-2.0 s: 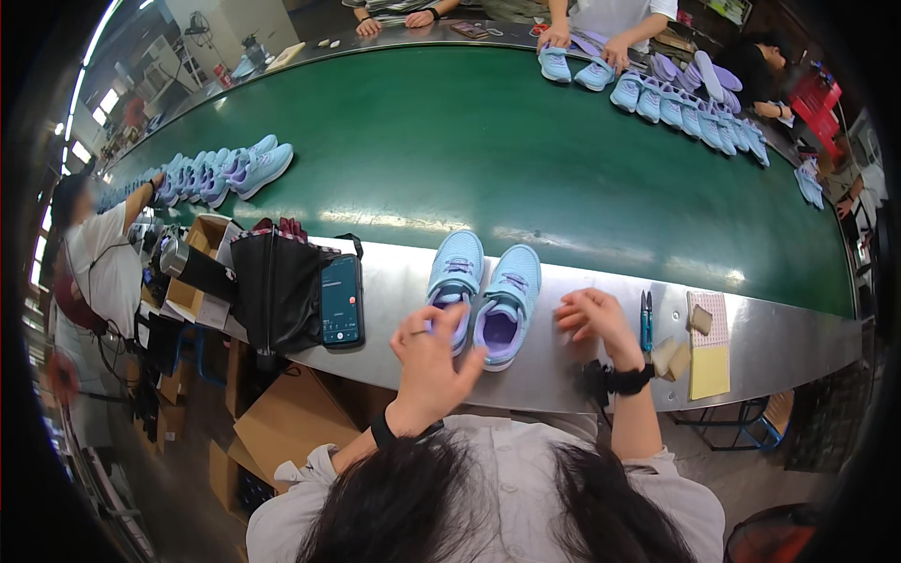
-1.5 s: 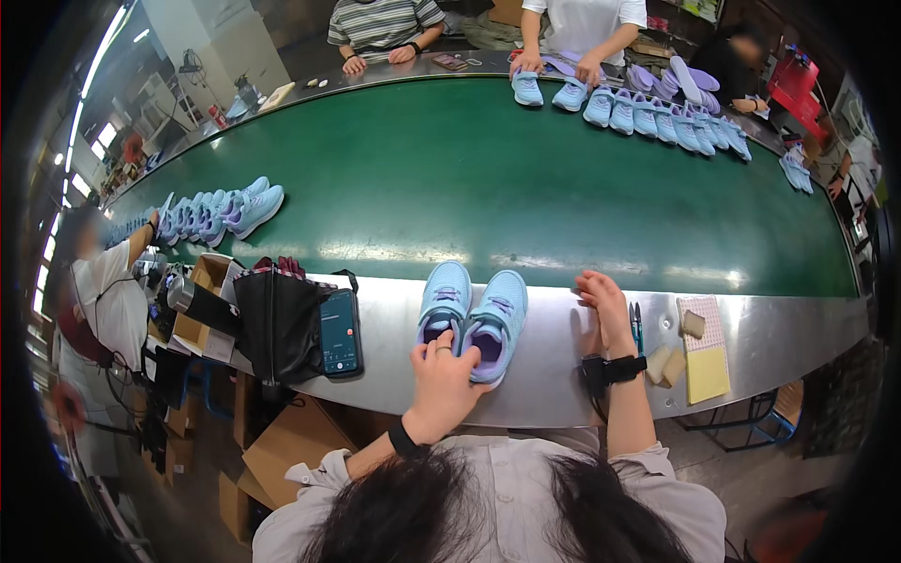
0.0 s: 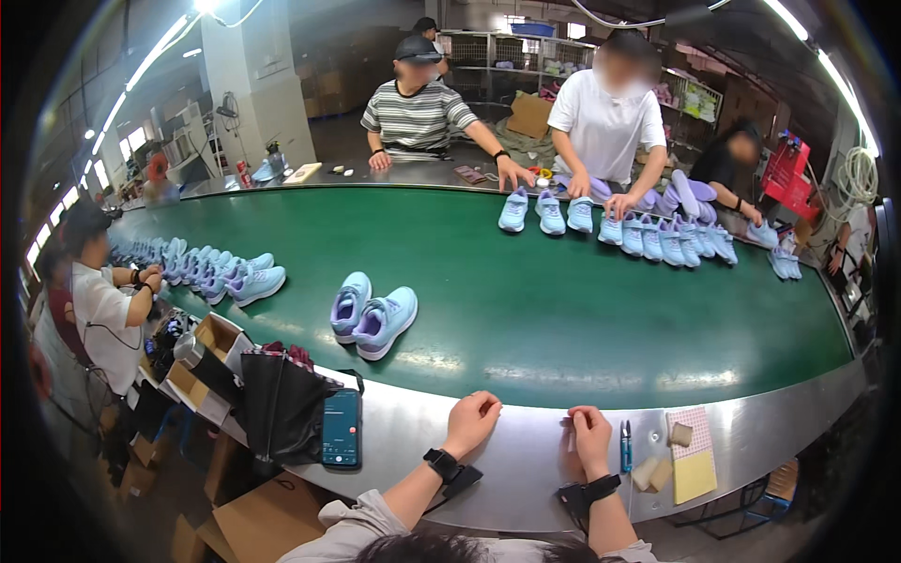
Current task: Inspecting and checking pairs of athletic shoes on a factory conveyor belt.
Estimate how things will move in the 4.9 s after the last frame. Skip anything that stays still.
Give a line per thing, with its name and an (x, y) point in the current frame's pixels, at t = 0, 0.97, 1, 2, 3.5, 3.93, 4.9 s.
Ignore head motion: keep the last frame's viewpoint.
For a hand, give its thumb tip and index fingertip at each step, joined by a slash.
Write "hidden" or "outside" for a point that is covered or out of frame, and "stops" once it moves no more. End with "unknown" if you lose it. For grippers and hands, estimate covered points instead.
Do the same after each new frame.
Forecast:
left hand: (499, 405)/(497, 407) (501, 402)/(497, 405) (501, 402)/(497, 404) (503, 404)/(499, 408) (499, 406)/(500, 407) (500, 403)/(500, 404) (519, 533)/(534, 535)

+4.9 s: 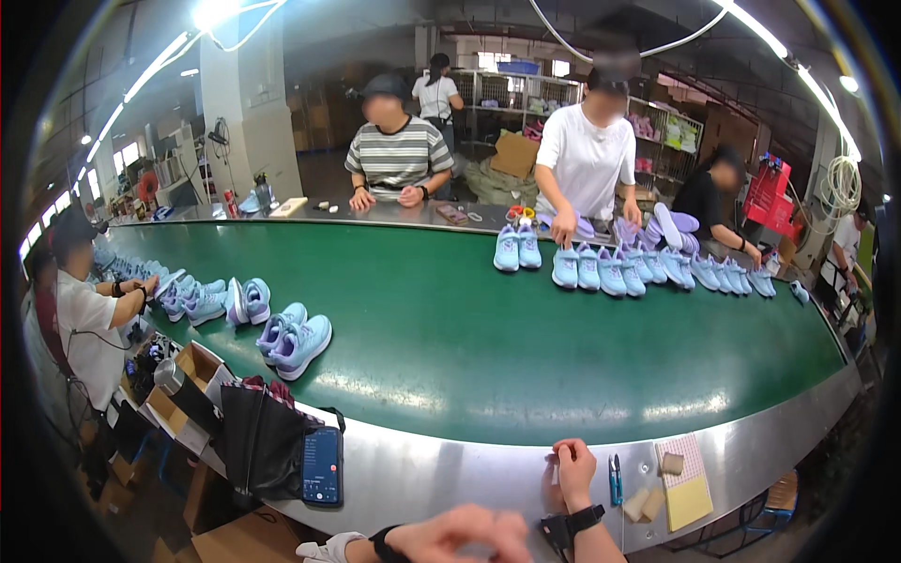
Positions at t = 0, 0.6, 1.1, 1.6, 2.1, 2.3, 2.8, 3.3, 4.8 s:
left hand: outside outside outside outside outside outside outside (540, 452)/(547, 458) (463, 390)/(465, 401)
right hand: (565, 447)/(557, 448) (566, 447)/(558, 447) (566, 447)/(558, 448) (567, 445)/(559, 447) (568, 445)/(561, 447) (567, 444)/(559, 446) (570, 445)/(561, 446) (570, 443)/(563, 445) (517, 331)/(515, 328)

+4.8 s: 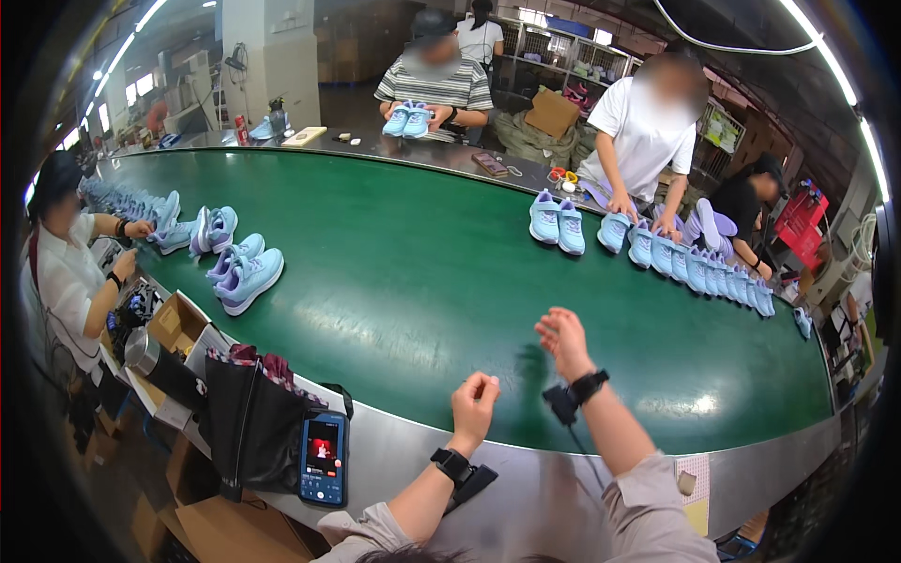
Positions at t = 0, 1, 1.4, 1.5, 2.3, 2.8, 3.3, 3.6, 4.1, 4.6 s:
light blue sneaker with purple lining: (545, 220) (537, 272) (573, 483) (571, 515) (568, 552) outside outside outside stops
light blue sneaker with purple lining: (570, 228) (562, 250) (537, 443) (527, 483) (493, 498) stops
left hand: (493, 379)/(492, 392) (510, 391)/(504, 400) (490, 394)/(482, 376) (533, 445)/(523, 404) (586, 538)/(579, 497) (593, 550)/(588, 514) (592, 561)/(590, 527) outside/(568, 531) (578, 546)/(564, 521) (584, 542)/(568, 519)
right hand: (556, 315)/(553, 310) (563, 286)/(574, 274) (615, 424)/(596, 412) (599, 454)/(581, 441) (593, 513)/(598, 495) (610, 522)/(611, 514) (629, 488)/(631, 491) (649, 469)/(648, 468) (598, 529)/(589, 506) (604, 521)/(600, 501)

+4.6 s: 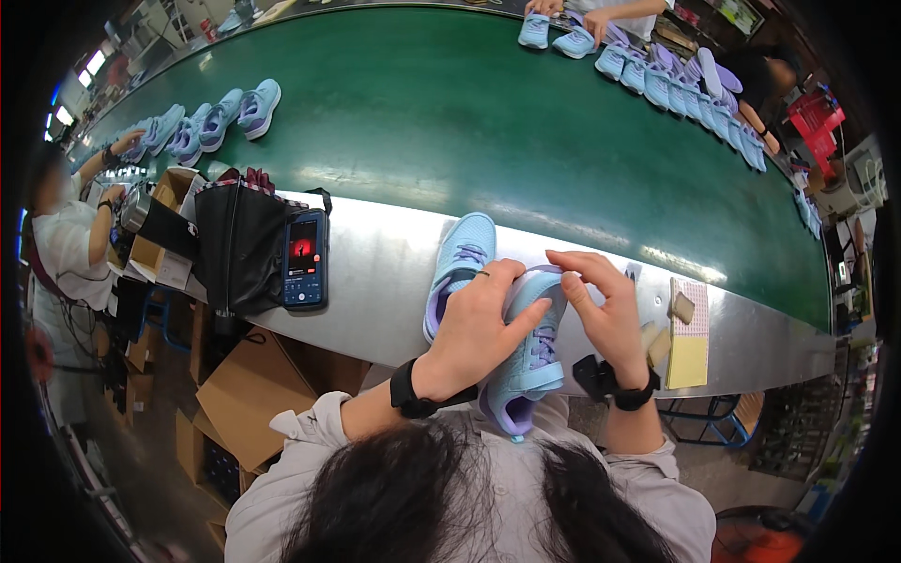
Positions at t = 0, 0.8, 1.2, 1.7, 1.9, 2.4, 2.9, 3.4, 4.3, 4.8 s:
light blue sneaker with purple lining: (527, 352) (527, 378) (543, 365) (533, 349) (530, 343) (526, 354) (528, 354) (525, 356) (526, 359) (555, 355)
left hand: (542, 305)/(523, 277) (561, 333)/(548, 310) (569, 343)/(563, 304) (549, 316)/(539, 283) (542, 308)/(531, 280) (538, 313)/(530, 291) (536, 314)/(531, 290) (534, 316)/(530, 291) (539, 321)/(526, 295) (566, 325)/(552, 298)
right hand: (562, 280)/(556, 256) (585, 309)/(591, 308) (673, 260)/(675, 262) (718, 373)/(717, 388) (709, 377)/(710, 381) (703, 368)/(703, 370) (705, 367)/(704, 371) (706, 367)/(705, 371) (713, 365)/(713, 367) (607, 330)/(611, 329)

